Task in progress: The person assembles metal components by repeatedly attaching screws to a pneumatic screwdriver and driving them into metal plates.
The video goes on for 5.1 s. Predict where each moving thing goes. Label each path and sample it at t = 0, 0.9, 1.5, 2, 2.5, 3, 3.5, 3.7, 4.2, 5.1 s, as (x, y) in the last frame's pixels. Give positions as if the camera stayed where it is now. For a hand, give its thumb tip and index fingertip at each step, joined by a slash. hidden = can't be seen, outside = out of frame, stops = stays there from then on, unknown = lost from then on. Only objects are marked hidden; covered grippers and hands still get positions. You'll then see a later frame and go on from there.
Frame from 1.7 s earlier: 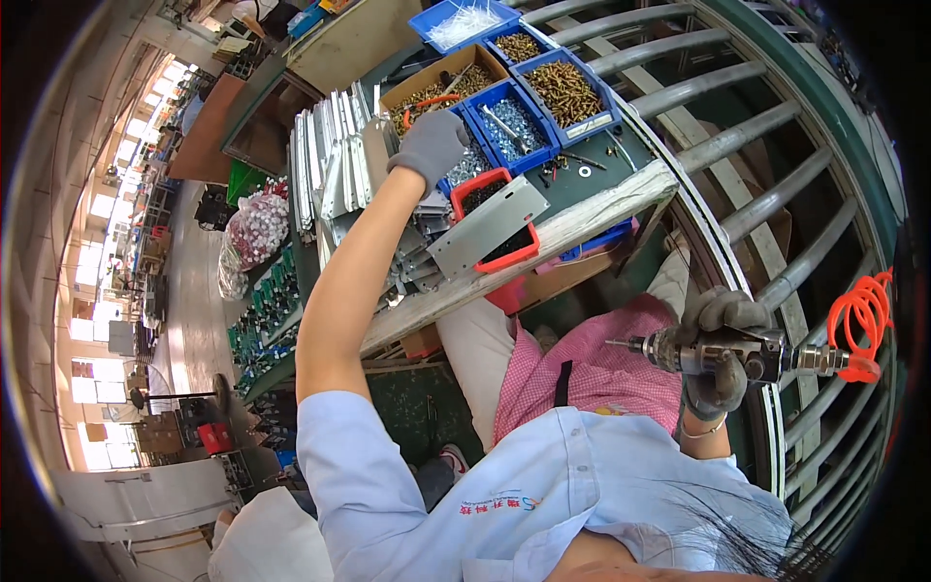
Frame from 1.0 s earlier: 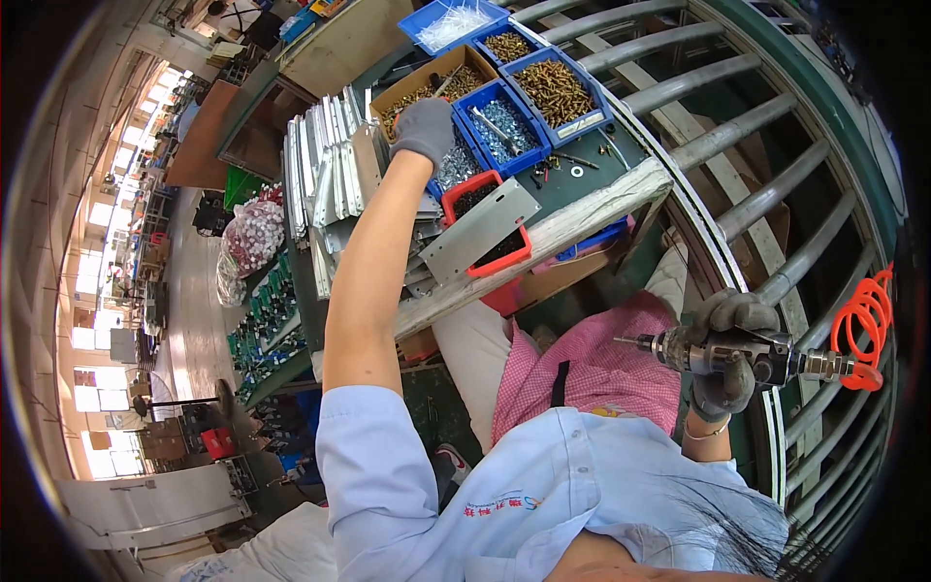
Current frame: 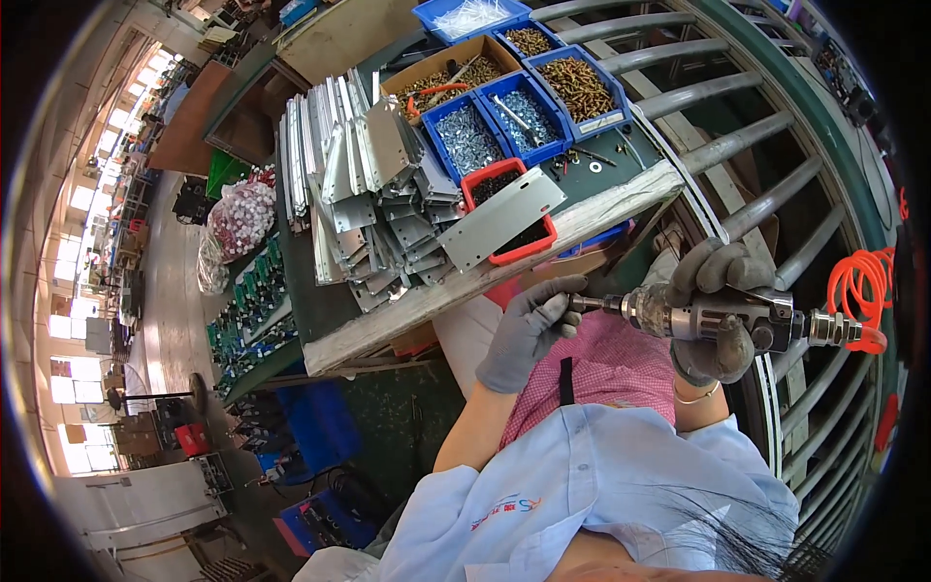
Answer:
pneumatic screwdriver with orange coiled hose: (723, 319) (714, 310) (687, 207) (579, 102) (578, 100) (530, 84) (536, 82) (575, 77) (705, 279) (695, 308)
left hand: (558, 297)/(575, 287) (554, 284)/(570, 286) (553, 231)/(553, 220) (543, 200)/(537, 194) (544, 198)/(533, 193) (543, 199)/(536, 193) (539, 195)/(533, 191) (524, 202)/(533, 186) (572, 314)/(588, 297) (552, 305)/(564, 292)
right hand: (729, 334)/(738, 259) (724, 327)/(732, 265) (678, 195)/(659, 148) (548, 99)/(548, 90) (539, 102)/(538, 84) (495, 95)/(508, 83) (506, 95)/(507, 76) (538, 97)/(531, 71) (687, 266)/(698, 221) (671, 309)/(688, 253)

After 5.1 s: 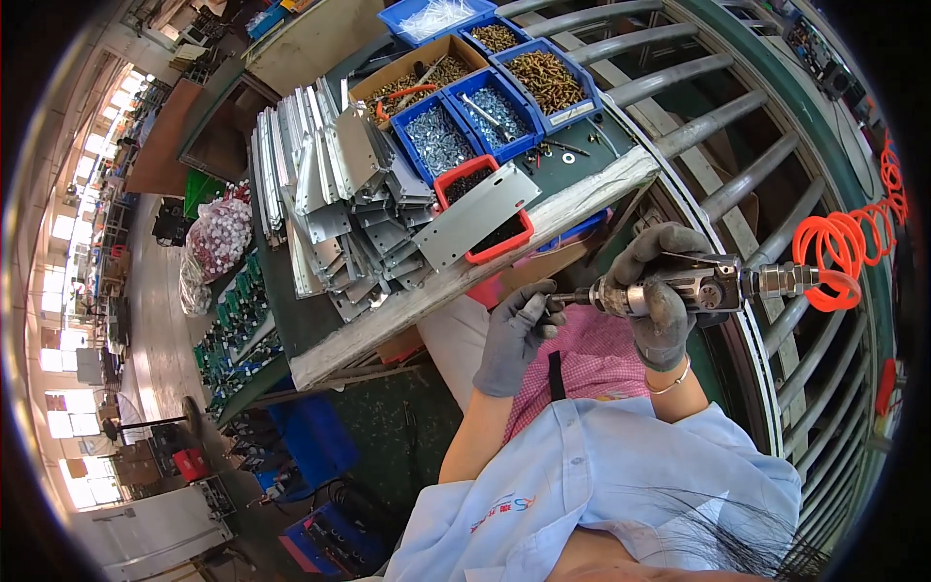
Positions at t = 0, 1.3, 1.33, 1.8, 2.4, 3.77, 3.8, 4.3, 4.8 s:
pneumatic screwdriver with orange coiled hose: (681, 291) (685, 274) (683, 271) (656, 188) (578, 119) (701, 252) (698, 262) (687, 289) (678, 283)
left hand: (535, 300)/(547, 286) (531, 290)/(547, 297) (531, 290)/(547, 297) (523, 226)/(524, 213) (520, 193)/(517, 184) (517, 257)/(529, 231) (519, 266)/(531, 240) (524, 282)/(538, 272) (520, 280)/(536, 275)
right hand: (656, 295)/(669, 237) (665, 271)/(675, 214) (668, 268)/(676, 210) (625, 172)/(621, 135) (542, 124)/(534, 91) (643, 230)/(658, 167) (652, 244)/(670, 181) (654, 286)/(679, 222) (655, 277)/(670, 212)

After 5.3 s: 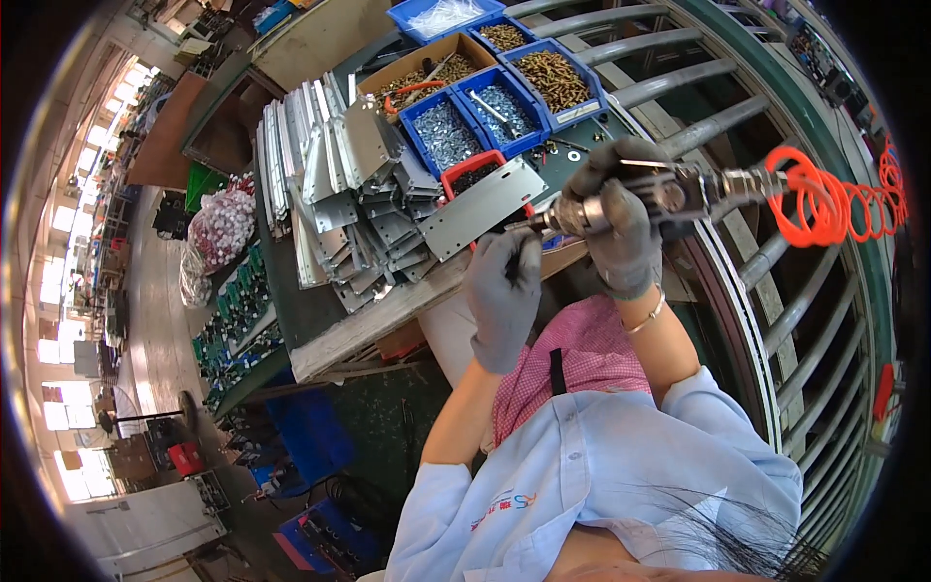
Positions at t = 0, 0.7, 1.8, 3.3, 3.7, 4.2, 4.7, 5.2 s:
pneumatic screwdriver with orange coiled hose: (643, 202) (561, 152) (621, 229) (572, 148) (551, 145) (473, 154) (407, 149) (675, 248)
gray metal plate with holes: (482, 208) (482, 208) (482, 208) (482, 208) (477, 209) (506, 217) (510, 212) (514, 206)
left hand: (527, 236)/(525, 240) (403, 280)/(412, 266) (486, 282)/(499, 274) (499, 222)/(483, 208) (441, 249)/(432, 255) (477, 235)/(476, 258) (476, 234)/(473, 256) (463, 148)/(457, 128)
right hand: (612, 187)/(618, 139) (538, 138)/(541, 112) (623, 213)/(618, 168) (559, 133)/(560, 104) (535, 129)/(534, 103) (445, 156)/(440, 131) (383, 182)/(386, 161) (635, 242)/(653, 171)

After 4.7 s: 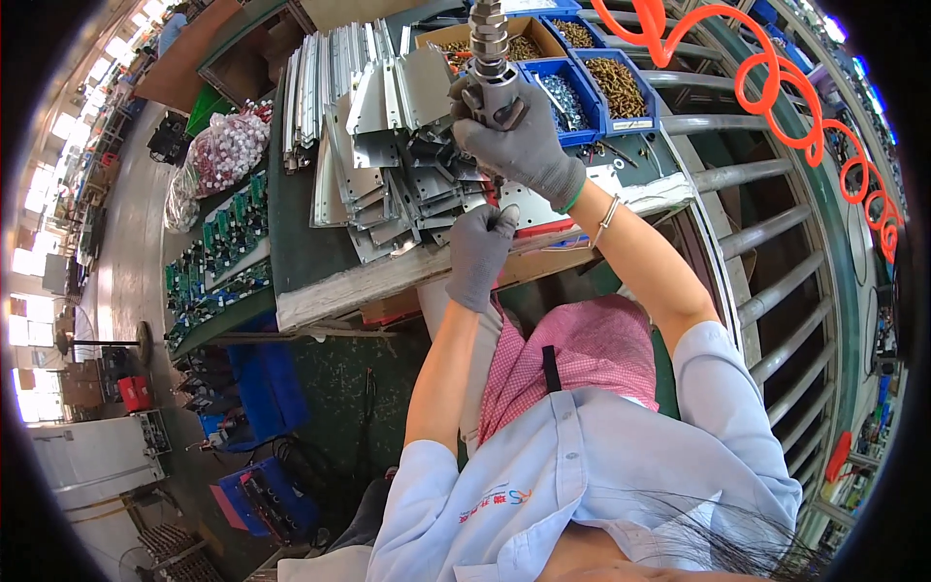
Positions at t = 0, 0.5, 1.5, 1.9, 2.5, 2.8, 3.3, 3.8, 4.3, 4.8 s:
pneumatic screwdriver with orange coiled hose: (495, 102) (747, 264) (766, 325) (738, 310) (727, 303) (731, 305) (714, 281) (643, 155) (589, 160) (517, 139)
left hand: (515, 211)/(503, 233) (529, 122)/(530, 101) (577, 205)/(581, 175) (551, 276)/(558, 255) (553, 279)/(568, 270) (558, 281)/(571, 281) (576, 266)/(576, 256) (530, 187)/(530, 171) (527, 172)/(525, 168) (525, 165)/(533, 148)
right hand: (459, 126)/(466, 107) (716, 250)/(743, 195) (761, 326)/(790, 283) (726, 309)/(748, 264) (717, 303)/(735, 255) (721, 304)/(739, 256) (699, 268)/(715, 225) (619, 139)/(622, 117) (556, 161)/(556, 131) (485, 167)/(475, 134)

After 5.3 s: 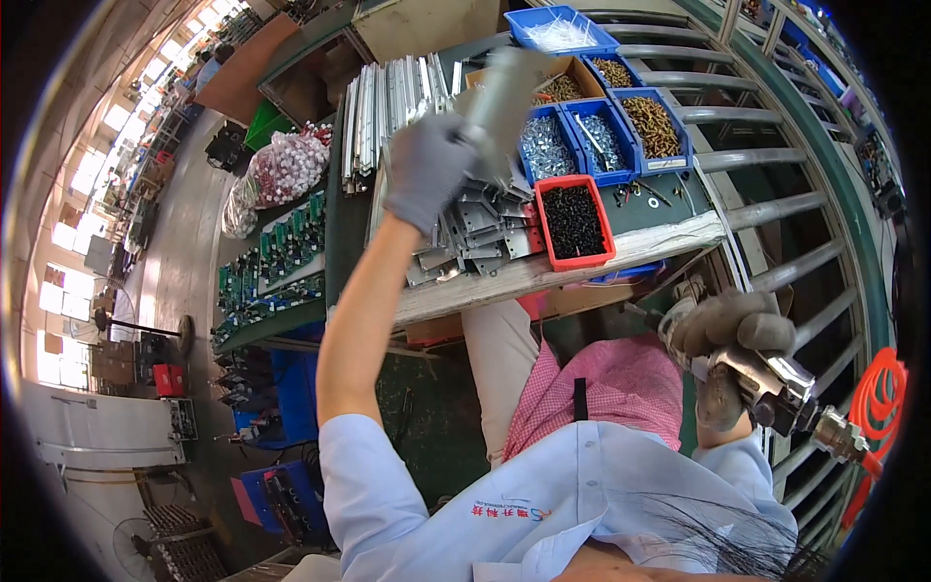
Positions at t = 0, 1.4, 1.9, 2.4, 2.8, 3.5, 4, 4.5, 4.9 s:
pneumatic screwdriver with orange coiled hose: (745, 372) (694, 263) hidden hidden hidden (662, 249) (662, 238) (657, 246) (663, 242)
left hand: (477, 138)/(469, 141) (375, 537)/(367, 536) (466, 579)/(458, 581) (538, 562)/(535, 563) outside (387, 345)/(386, 347) (372, 386)/(370, 385) (400, 403)/(397, 402) (411, 471)/(406, 469)
right hand: (702, 372)/(738, 326) (681, 224)/(664, 233) (531, 247)/(523, 267) (487, 282)/(488, 306) (460, 349)/(470, 369) (658, 219)/(649, 219) (658, 213)/(647, 214) (656, 213)/(645, 215) (663, 208)/(651, 214)

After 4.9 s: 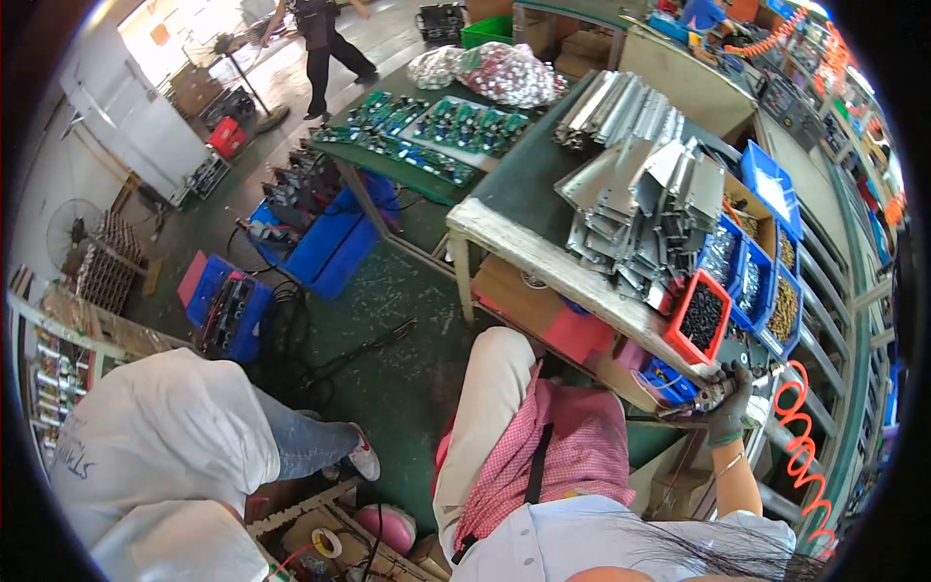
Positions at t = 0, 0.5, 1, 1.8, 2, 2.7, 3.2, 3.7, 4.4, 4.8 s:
pneumatic screwdriver with orange coiled hose: (723, 391) (723, 391) (722, 393) (708, 403) (714, 403) (713, 398) (713, 390) (716, 390) stops
gray metal plate with holes: hidden hidden hidden hidden (410, 392) (487, 198) (513, 199) stops
gray metal plate with holes: hidden hidden hidden hidden hidden hidden (685, 260) (693, 313) stops
left hand: (387, 383)/(384, 378) (368, 419)/(365, 412) (354, 424)/(350, 415) (389, 396)/(387, 382) (401, 376)/(400, 360) (478, 189)/(469, 187) (644, 238)/(654, 234) (719, 270)/(717, 265) (716, 235)/(711, 232) (723, 271)/(734, 280)
right hand: (744, 368)/(733, 364) (743, 367)/(734, 364) (743, 371)/(731, 363) (733, 384)/(725, 370) (733, 385)/(725, 371) (735, 385)/(728, 370) (738, 376)/(727, 367) (734, 375)/(729, 371) (731, 372)/(728, 368) (735, 368)/(730, 366)

